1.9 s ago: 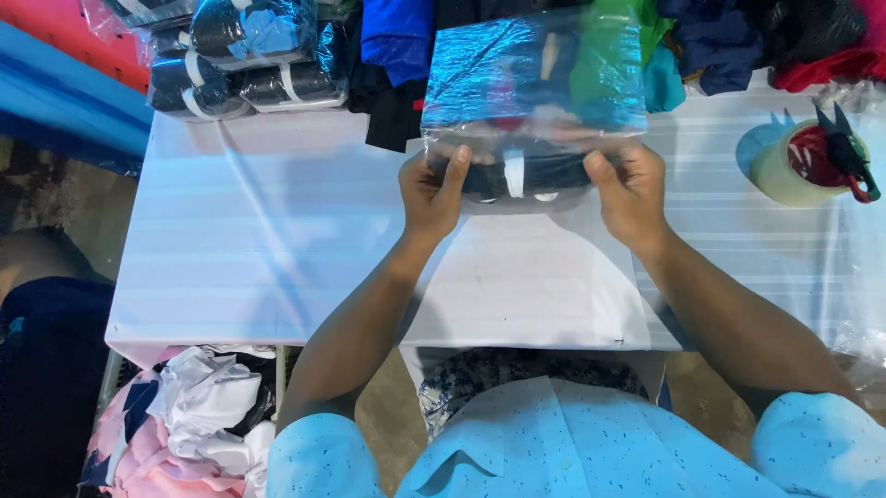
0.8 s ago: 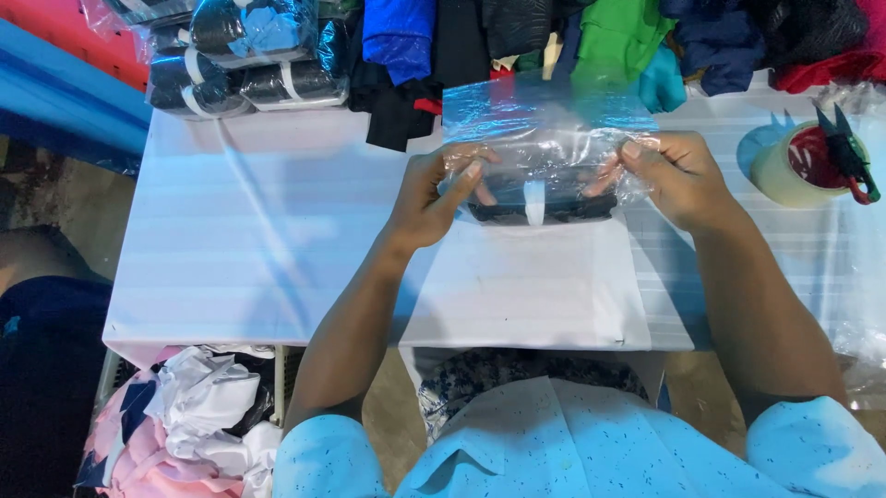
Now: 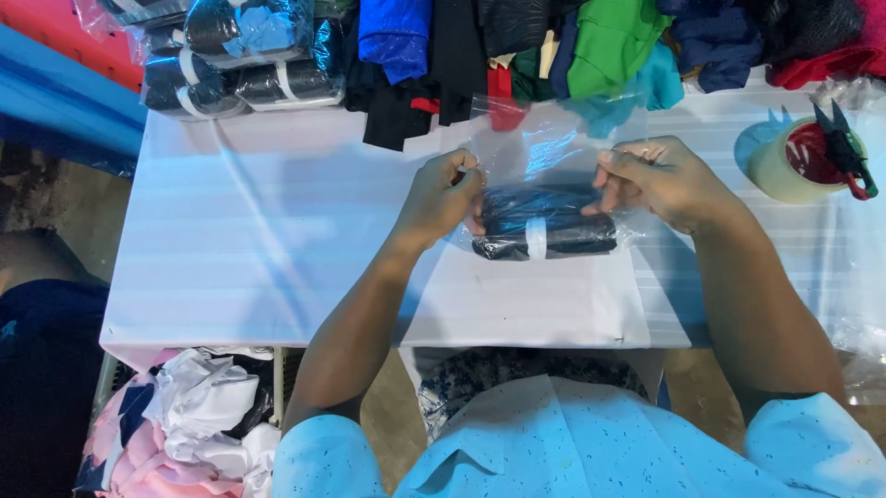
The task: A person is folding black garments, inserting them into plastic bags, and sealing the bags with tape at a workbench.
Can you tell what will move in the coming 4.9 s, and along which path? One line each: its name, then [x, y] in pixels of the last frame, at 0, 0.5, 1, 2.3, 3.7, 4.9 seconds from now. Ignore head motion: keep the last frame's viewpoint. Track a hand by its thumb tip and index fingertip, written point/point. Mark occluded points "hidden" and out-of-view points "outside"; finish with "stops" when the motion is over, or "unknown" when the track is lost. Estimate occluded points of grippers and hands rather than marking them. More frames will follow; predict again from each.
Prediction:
clear plastic bag of black garments: [544, 208] [542, 202] [534, 195] [541, 158] [534, 203] [484, 185]
left hand: [483, 174]/[478, 192] [475, 179]/[478, 187] [468, 157]/[480, 164] [481, 185]/[472, 179] [548, 197]/[567, 187] [531, 206]/[526, 160]
right hand: [601, 157]/[600, 189] [595, 166]/[592, 175] [586, 173]/[590, 162] [603, 174]/[608, 164] [593, 176]/[583, 179] [537, 228]/[540, 192]

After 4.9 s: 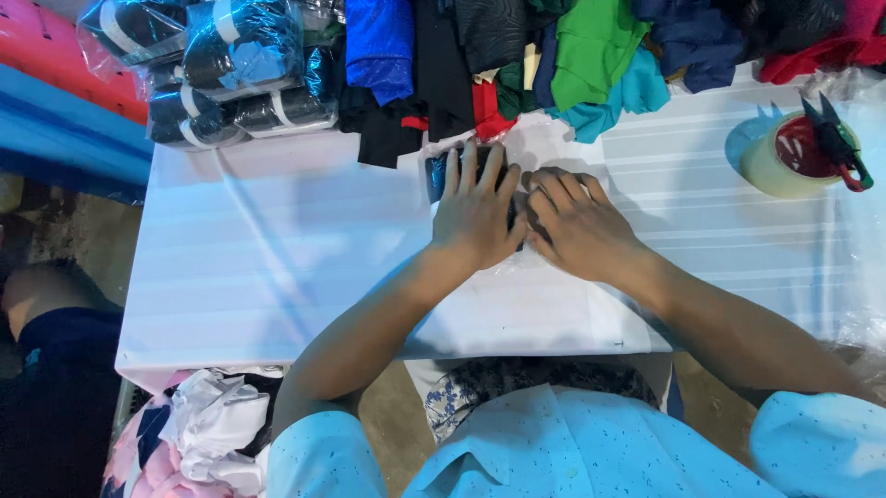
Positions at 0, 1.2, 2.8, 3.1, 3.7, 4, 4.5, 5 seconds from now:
clear plastic bag of black garments: [473, 198] [469, 205] [492, 203] [491, 203] [467, 210] stops
roll of clear tape: [796, 156] [796, 156] [796, 156] [776, 151] [738, 141] [594, 150] [521, 171] [523, 173]
black thread snips: [835, 141] [835, 141] [835, 141] [814, 134] [775, 122] [643, 142] [583, 116] [560, 124]
left hand: [521, 216]/[515, 171] [501, 216]/[513, 173] [523, 259]/[513, 154] [510, 249]/[509, 169] [556, 219]/[548, 137] [569, 244]/[532, 107] [531, 214]/[466, 112] [521, 214]/[470, 117]
right hand: [530, 237]/[531, 201] [519, 234]/[523, 177] [679, 138]/[710, 105] unknown

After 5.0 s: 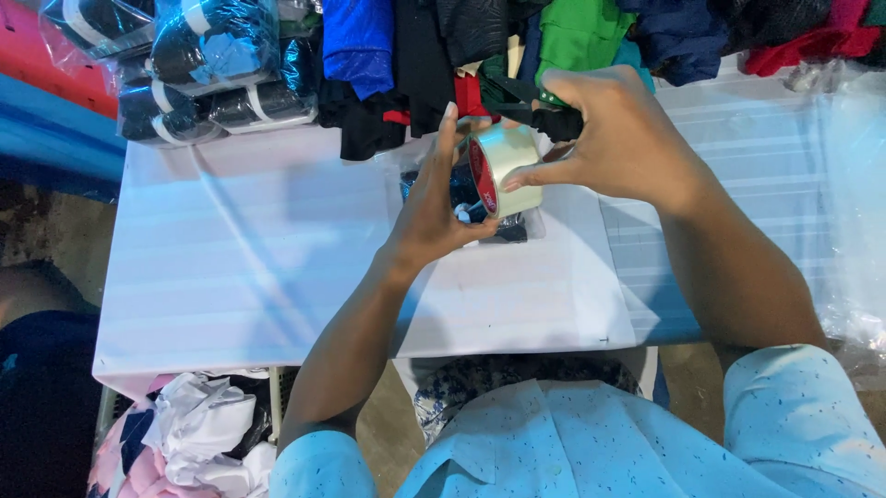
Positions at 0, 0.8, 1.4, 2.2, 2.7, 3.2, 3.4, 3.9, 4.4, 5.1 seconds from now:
roll of clear tape: [505, 170] [506, 192] [492, 209] [511, 233] [506, 233] [501, 236] [501, 235] [509, 240] [499, 254] [494, 264]
black thread snips: [543, 119] [517, 127] [498, 164] [530, 149] [538, 137] [523, 175] [525, 173] [541, 167] [536, 141] [527, 159]
left hand: [506, 210]/[452, 110] [512, 233]/[479, 126] [519, 225]/[451, 107] [529, 245]/[494, 140] [532, 245]/[499, 156] [523, 229]/[490, 138] [523, 228]/[493, 136] [535, 241]/[508, 158] [535, 255]/[475, 129] [530, 254]/[472, 129]
right hand: [505, 192]/[585, 123] [515, 148]/[545, 132] [526, 141]/[514, 145] [506, 171]/[536, 149] [504, 173]/[565, 141] [489, 166]/[509, 147] [490, 171]/[509, 147] [498, 163]/[531, 155] [492, 167]/[528, 134] [482, 169]/[500, 148]

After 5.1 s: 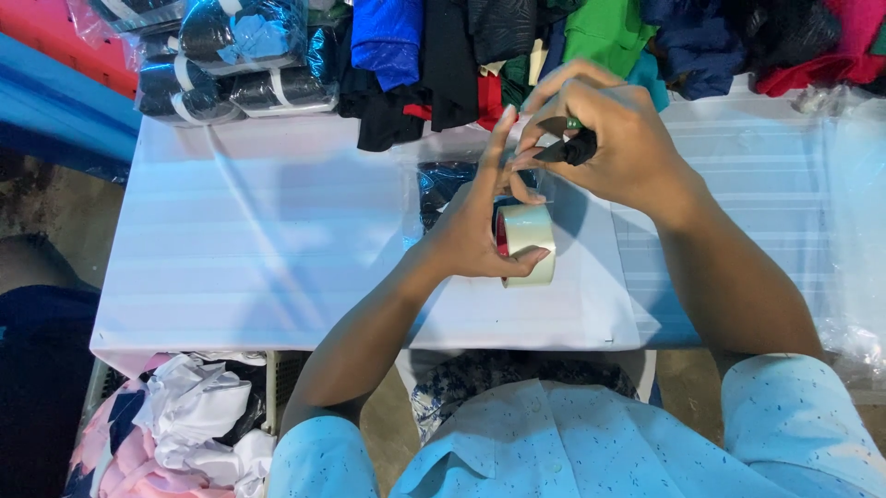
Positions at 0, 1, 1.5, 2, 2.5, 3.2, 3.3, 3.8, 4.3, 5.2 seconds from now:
roll of clear tape: [526, 245] [527, 245] [536, 209] [556, 178] [551, 201] stops
black thread snips: [568, 142] [618, 64] [657, 81] [642, 113] [635, 127] [620, 136] [618, 137] [614, 137] [613, 137] [626, 137]
left hand: [551, 245]/[506, 117] [551, 261]/[517, 136] [556, 213]/[501, 87] [583, 190]/[549, 56] [576, 217]/[550, 93] [574, 226]/[561, 107] [575, 227]/[562, 110] [576, 227]/[565, 105] stops
right hand: [512, 158]/[532, 138] [573, 134]/[641, 88] [637, 90]/[649, 102] [635, 130]/[632, 121] [625, 143]/[645, 155] [621, 150]/[651, 161] [616, 150]/[650, 162] [606, 152]/[646, 161] [604, 154]/[641, 165] [618, 160]/[651, 161]

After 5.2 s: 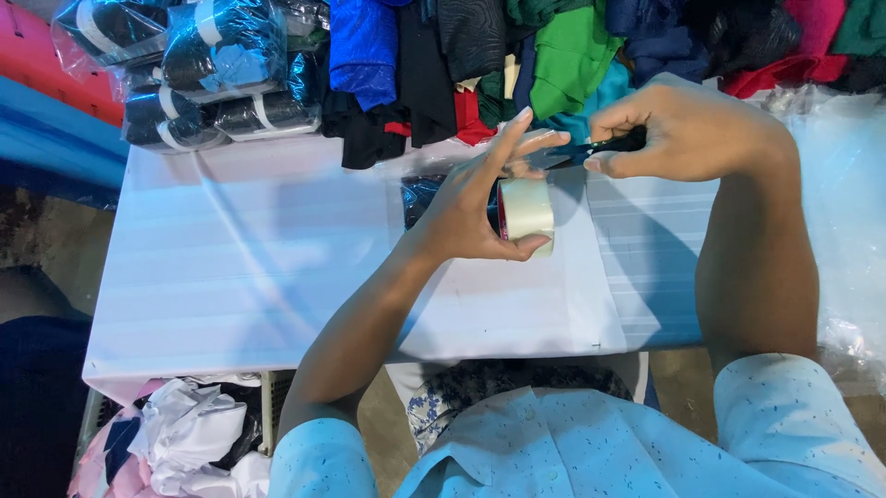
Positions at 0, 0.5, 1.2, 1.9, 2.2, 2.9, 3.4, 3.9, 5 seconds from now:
black thread snips: [595, 148] [578, 150] [573, 155] [572, 153] [578, 156] [570, 157] stops
right hand: [589, 170]/[620, 169] [570, 167]/[602, 176] [561, 171]/[610, 172] [561, 168]/[617, 169] [566, 174]/[609, 175] [558, 170]/[578, 183] [557, 169]/[599, 184] stops

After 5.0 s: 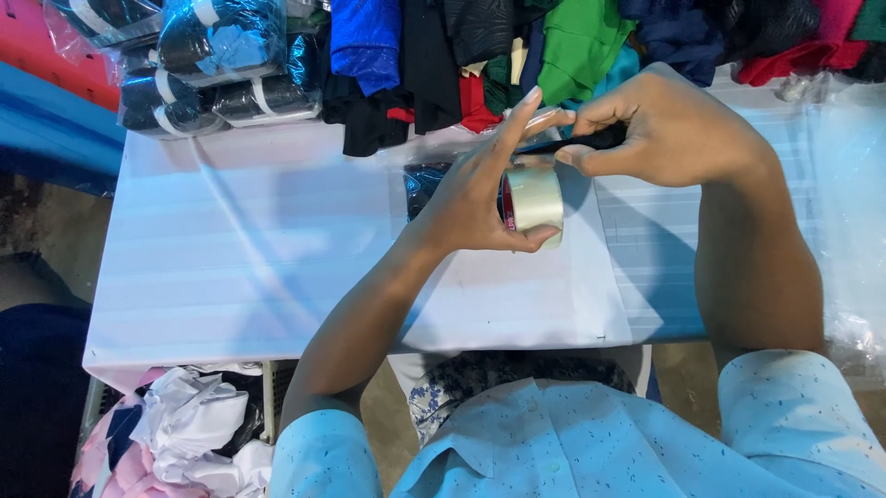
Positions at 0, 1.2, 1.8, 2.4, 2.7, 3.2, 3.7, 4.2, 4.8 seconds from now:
clear plastic bag of black garments: [446, 199] [446, 199] [446, 199] [462, 231] [466, 239] [489, 309] [484, 311] [486, 307] [480, 313]
roll of clear tape: [532, 205] [599, 153] [704, 163] [713, 162] stops
black thread snips: [574, 142] [642, 122] [715, 136] [727, 156] stops
left hand: [565, 230]/[534, 106] [504, 146]/[445, 55] [464, 174]/[450, 109] [414, 160]/[431, 134] [422, 174]/[448, 143] [452, 190]/[451, 131] [472, 212]/[462, 135] [473, 201]/[481, 158] [477, 266]/[489, 197]
right hand: [562, 157]/[610, 170] [595, 195]/[619, 122] [665, 189]/[743, 130] [501, 200]/[493, 154] [467, 232]/[461, 180] [529, 325]/[489, 300] [488, 304]/[464, 294] [508, 249]/[461, 232] [502, 208]/[489, 205]

